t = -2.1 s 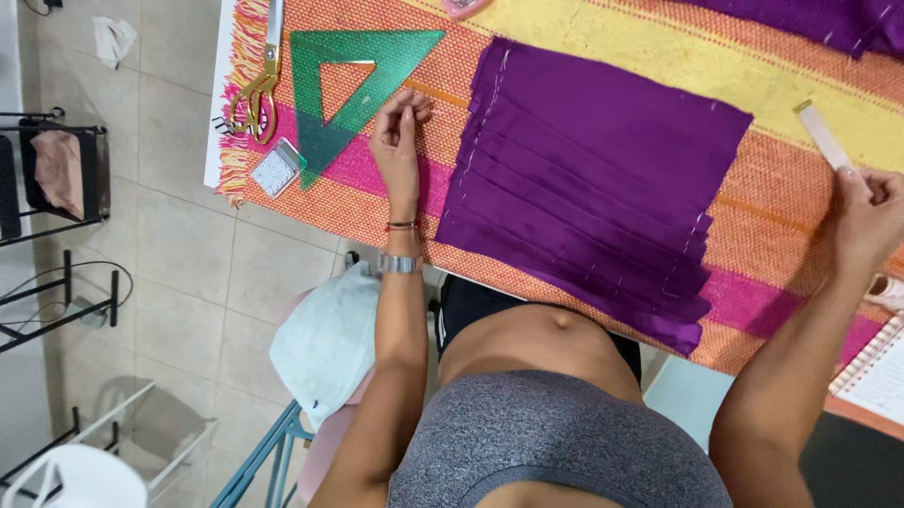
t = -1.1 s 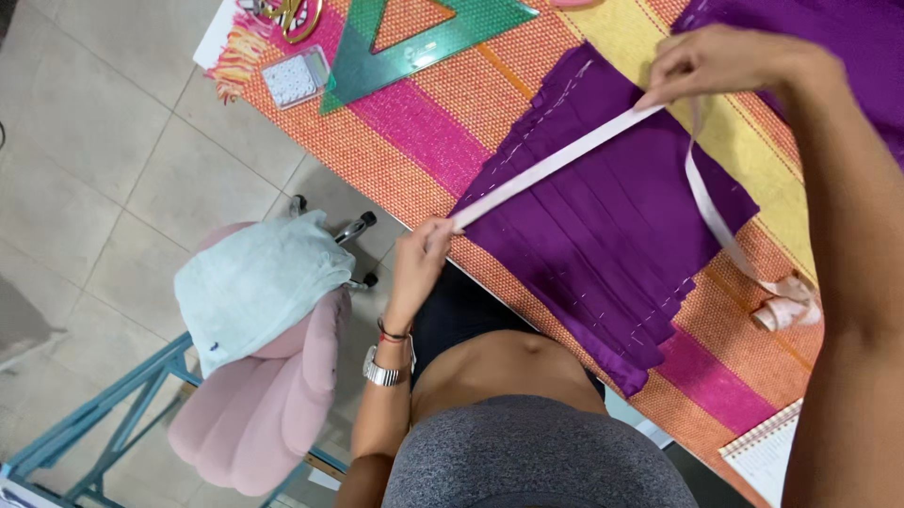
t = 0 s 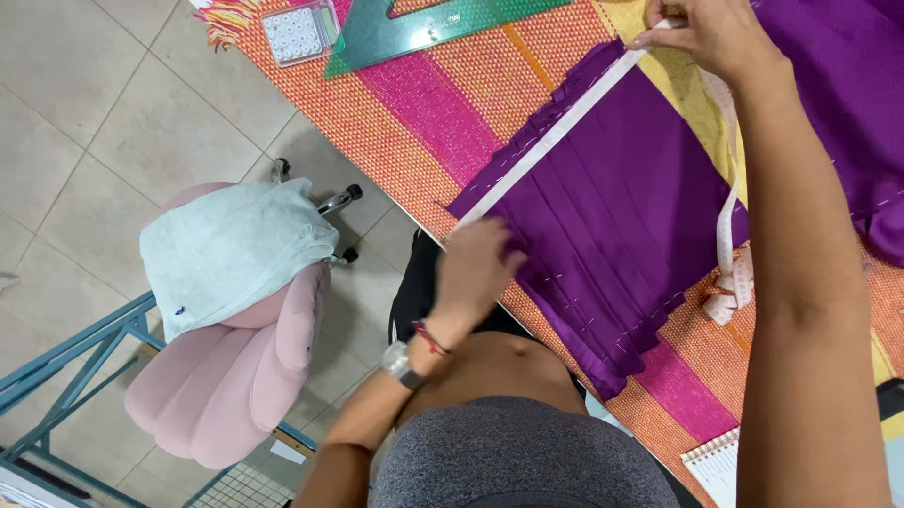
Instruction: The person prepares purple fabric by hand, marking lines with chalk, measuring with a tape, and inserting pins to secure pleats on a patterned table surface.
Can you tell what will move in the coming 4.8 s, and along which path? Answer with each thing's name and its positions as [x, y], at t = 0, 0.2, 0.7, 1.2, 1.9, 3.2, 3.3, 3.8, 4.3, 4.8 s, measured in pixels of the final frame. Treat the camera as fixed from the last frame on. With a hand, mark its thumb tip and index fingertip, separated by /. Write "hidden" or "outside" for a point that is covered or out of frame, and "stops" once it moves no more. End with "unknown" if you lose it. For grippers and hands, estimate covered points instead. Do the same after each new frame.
pale pink measuring tape: [630, 59] [631, 59] [600, 87] [624, 58] [624, 58] [741, 236] [745, 278] [755, 285] stops
white tailor's chalk: [661, 25] [668, 22] [615, 50] [529, 158] [617, 77] [798, 243] [809, 295] [690, 259] [654, 208] [654, 208]
left hand: [528, 255]/[513, 236] [560, 265]/[524, 202] [554, 259]/[516, 198] [577, 235]/[544, 176] [572, 237]/[554, 180] [492, 114]/[474, 90] [494, 105]/[480, 101] [529, 173]/[529, 171] [539, 178]/[537, 174] [541, 135]/[535, 109]
right hand: [629, 50]/[670, 38] [633, 47]/[669, 33] [615, 63]/[598, 47] [527, 162]/[521, 156] [624, 79]/[630, 79] [795, 239]/[811, 246] [808, 301]/[820, 301] [699, 266]/[705, 263] [545, 174]/[553, 167] [553, 163]/[556, 161]

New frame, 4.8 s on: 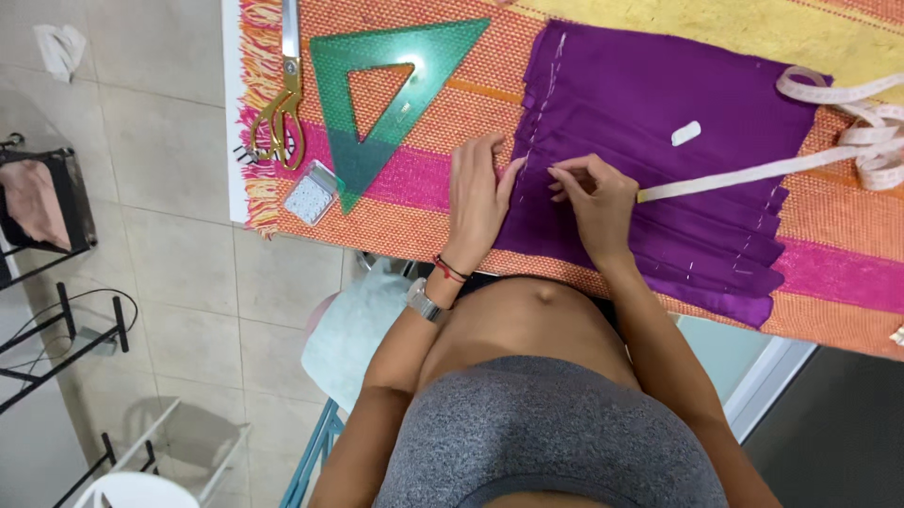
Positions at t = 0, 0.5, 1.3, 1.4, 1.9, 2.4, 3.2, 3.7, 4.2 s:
left hand: [525, 160]/[507, 144] [544, 153]/[526, 153] [527, 157]/[526, 151] [530, 159]/[527, 150] [527, 161]/[525, 152] [524, 161]/[521, 155] [516, 153]/[516, 140] [514, 174]/[511, 153] [517, 175]/[512, 152]
right hand: [553, 170]/[555, 168] [548, 167]/[557, 168] [558, 168]/[560, 166] [558, 169]/[560, 168] [559, 168]/[562, 168] [555, 172]/[558, 166] [552, 169]/[557, 150] [482, 123]/[489, 116] [457, 133]/[472, 127]

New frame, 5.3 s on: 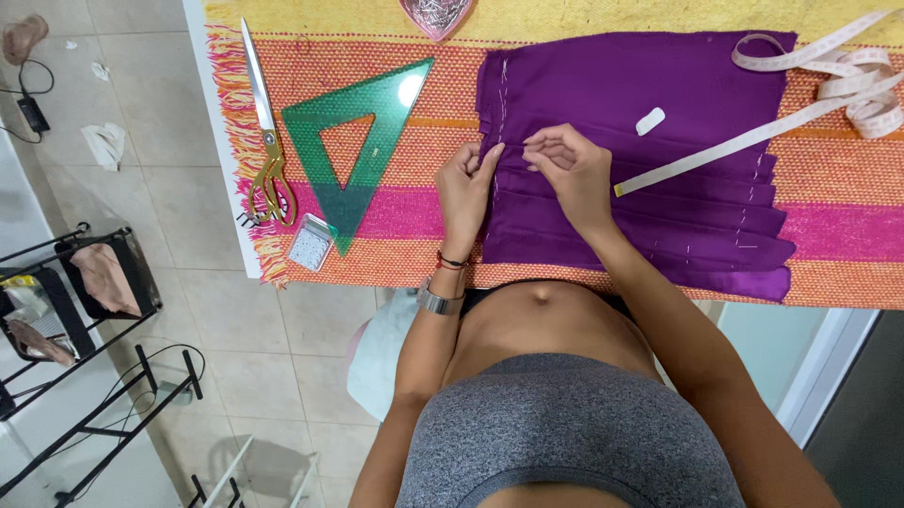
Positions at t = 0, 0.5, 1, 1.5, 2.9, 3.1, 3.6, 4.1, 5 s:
pleated purple fabric piece: [636, 164] [636, 165] [636, 164] [636, 163] [639, 163] [640, 163] [638, 164] [635, 167] [618, 167]
left hand: [493, 148]/[493, 154] [507, 150]/[501, 150] [501, 150]/[498, 152] [502, 150]/[499, 150] [499, 147]/[493, 151] [501, 147]/[489, 140] [499, 148]/[493, 136] [510, 108]/[500, 97] [507, 116]/[496, 98]
right hand: [526, 155]/[528, 140] [525, 157]/[516, 151] [529, 158]/[525, 151] [528, 152]/[524, 146] [529, 155]/[535, 149] [525, 156]/[536, 152] [525, 154]/[538, 149] [536, 143]/[529, 130] outside

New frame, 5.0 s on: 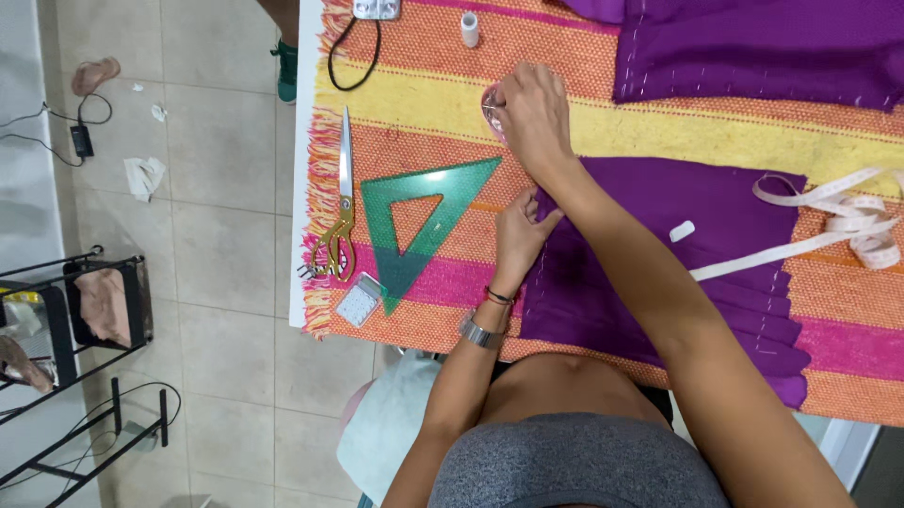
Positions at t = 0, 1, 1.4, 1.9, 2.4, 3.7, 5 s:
pleated purple fabric piece: [661, 268] [676, 265] [680, 267] [682, 270] [677, 269] [687, 267] [688, 269]
right hand: [501, 108]/[503, 99] [580, 114]/[586, 118] [591, 121]/[597, 118] [611, 126]/[614, 129] [575, 219]/[581, 213] [589, 213]/[589, 204] [584, 216]/[598, 216]

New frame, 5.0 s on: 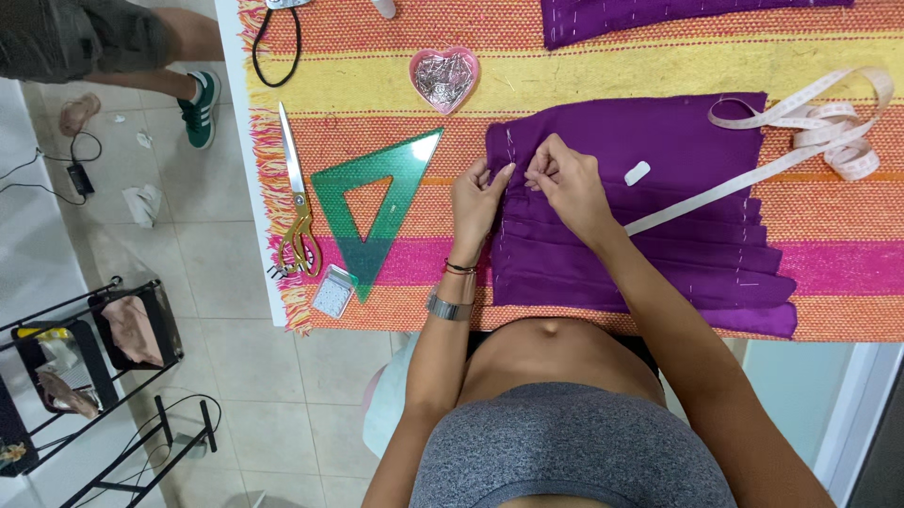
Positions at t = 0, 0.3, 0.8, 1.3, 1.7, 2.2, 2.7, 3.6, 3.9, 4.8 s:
left hand: [514, 165]/[510, 154] [509, 161]/[507, 150] [559, 243]/[572, 229] [576, 280]/[586, 272] [556, 235]/[568, 215] [495, 162]/[472, 134] [503, 137]/[501, 129] [513, 121]/[490, 107] [517, 125]/[499, 106] [556, 164]/[521, 118]
right hand: [527, 175]/[539, 172] [532, 170]/[538, 164] [609, 159]/[562, 163] [572, 185]/[561, 187] [525, 130]/[513, 127] [526, 90]/[534, 87] [538, 100]/[539, 100] [523, 129]/[531, 121] [529, 129]/[534, 125] [505, 95]/[520, 76]

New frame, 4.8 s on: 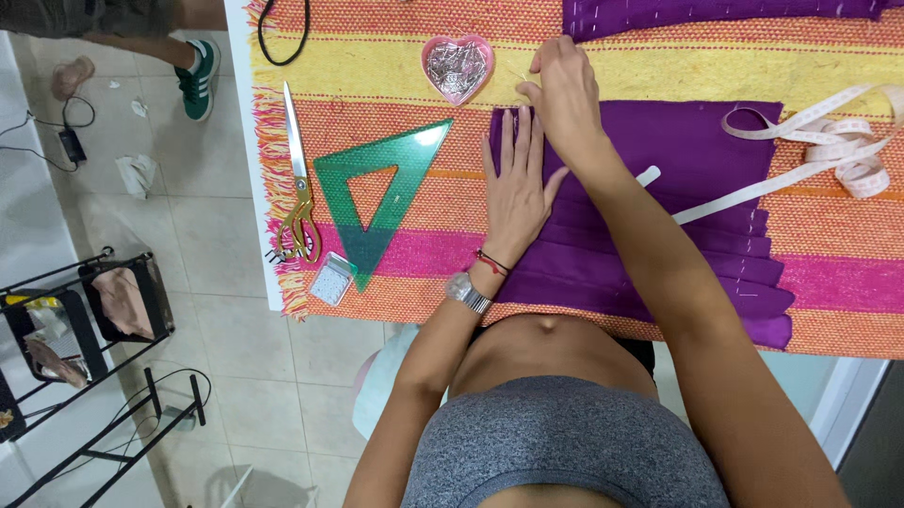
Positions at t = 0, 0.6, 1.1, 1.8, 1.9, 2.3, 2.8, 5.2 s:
left hand: [568, 165]/[536, 115] [477, 180]/[459, 146] [498, 253]/[491, 249] [499, 256]/[494, 241] [502, 246]/[496, 235] [515, 239]/[491, 227] [515, 241]/[490, 230] [508, 279]/[509, 271]
right hand: [520, 89]/[537, 70] [552, 65]/[548, 70] [566, 142]/[559, 151] [549, 265]/[547, 258] [546, 261]/[542, 255] [536, 253]/[533, 248] [532, 249]/[529, 245] [542, 110]/[556, 95]

